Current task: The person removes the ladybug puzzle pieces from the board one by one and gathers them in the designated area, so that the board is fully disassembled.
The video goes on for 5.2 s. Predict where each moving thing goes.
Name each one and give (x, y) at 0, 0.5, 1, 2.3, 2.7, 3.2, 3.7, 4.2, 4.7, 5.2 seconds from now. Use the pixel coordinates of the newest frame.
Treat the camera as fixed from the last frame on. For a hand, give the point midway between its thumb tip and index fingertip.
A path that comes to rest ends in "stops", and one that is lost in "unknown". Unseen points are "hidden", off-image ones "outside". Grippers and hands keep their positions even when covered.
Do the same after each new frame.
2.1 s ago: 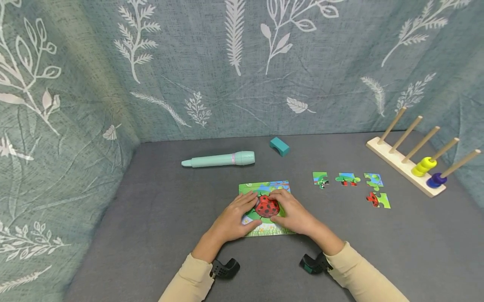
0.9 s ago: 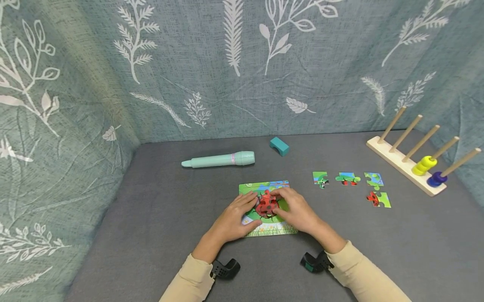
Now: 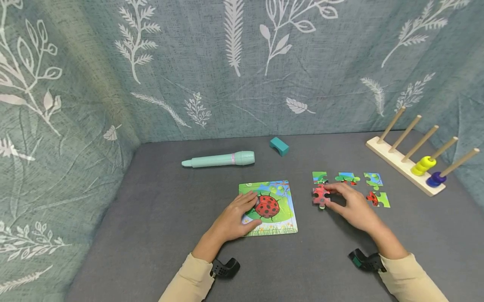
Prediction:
red spotted ladybug body puzzle piece: (321, 196) (348, 195) (353, 198) stops
right hand: (312, 193) (338, 193) (344, 196) (336, 194) (312, 200) (264, 201) (245, 205) (245, 207) (244, 206) (246, 203)

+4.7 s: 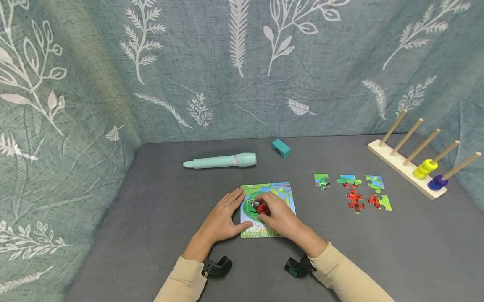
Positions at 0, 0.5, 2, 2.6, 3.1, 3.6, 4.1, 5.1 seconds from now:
green ladybug head puzzle piece: (252, 208) (253, 206) (327, 196) stops
lime green and white corner puzzle piece: (290, 224) (290, 224) (290, 224) (290, 224) (290, 224) (290, 224) (290, 222) (295, 214)
left hand: (239, 206) (239, 206) (241, 204) (241, 204) (242, 204) (258, 213) (267, 220) (268, 220)
right hand: (246, 207) (248, 204) (316, 195) (316, 194) (294, 204) (278, 215) (278, 217) (287, 212)

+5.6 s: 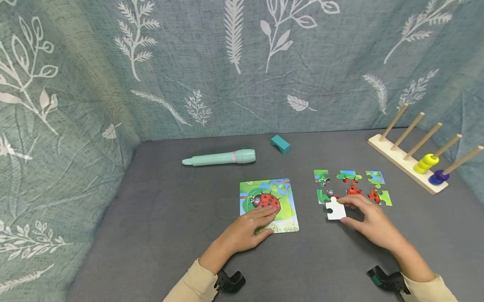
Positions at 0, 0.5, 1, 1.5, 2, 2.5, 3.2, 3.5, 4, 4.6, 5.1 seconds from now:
lime green and white corner puzzle piece: (336, 210) (377, 215) (389, 220) stops
right hand: (326, 209) (365, 213) (376, 218) (375, 218) (378, 214) (360, 213) (297, 221) (272, 218) (260, 219) stops

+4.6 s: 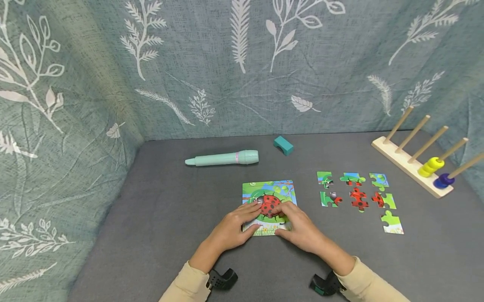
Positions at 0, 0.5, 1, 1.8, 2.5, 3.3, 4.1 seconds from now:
green and white two-tab edge puzzle piece: (271, 225) (271, 223) (283, 217) (345, 217) (366, 222) stops
right hand: (263, 220) (263, 218) (275, 212) (335, 214) (353, 219) (353, 217) (324, 217)

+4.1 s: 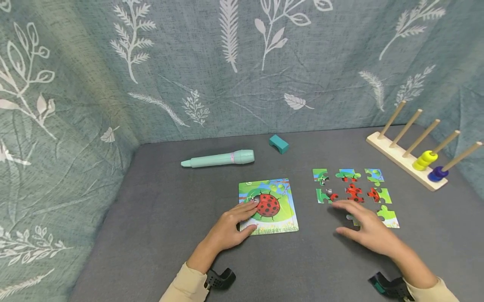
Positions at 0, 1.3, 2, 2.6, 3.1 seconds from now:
green and white flowery corner puzzle piece: hidden (250, 225) (250, 222) (261, 216) (304, 212)
right hand: (320, 214) (246, 220) (244, 219) (254, 214) (294, 210)

